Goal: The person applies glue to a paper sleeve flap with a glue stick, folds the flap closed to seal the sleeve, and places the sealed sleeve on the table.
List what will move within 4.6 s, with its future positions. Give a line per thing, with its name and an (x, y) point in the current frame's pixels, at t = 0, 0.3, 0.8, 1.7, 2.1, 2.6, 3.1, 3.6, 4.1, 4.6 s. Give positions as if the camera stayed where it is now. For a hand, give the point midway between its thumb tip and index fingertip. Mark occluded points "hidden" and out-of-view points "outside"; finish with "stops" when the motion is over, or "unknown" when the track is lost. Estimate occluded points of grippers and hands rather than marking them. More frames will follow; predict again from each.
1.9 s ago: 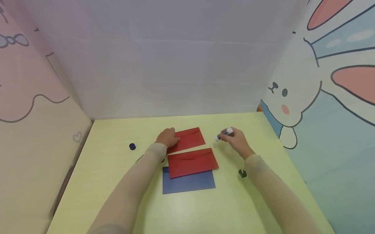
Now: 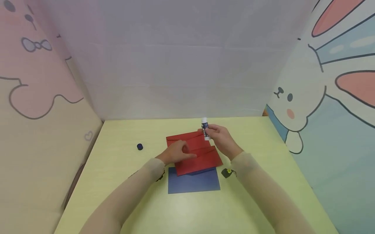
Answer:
blue and white glue stick: (206, 129) (194, 134) stops
left hand: (191, 154) (195, 155) (192, 149) (192, 144) (192, 144) (192, 146) stops
right hand: (203, 128) (192, 135) stops

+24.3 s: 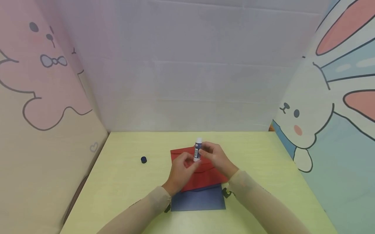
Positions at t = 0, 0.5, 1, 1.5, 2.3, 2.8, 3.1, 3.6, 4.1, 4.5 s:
left hand: (198, 160) (199, 161) (197, 161) (197, 160) (196, 161) (198, 160) (197, 161) (197, 159) (174, 149) (156, 152)

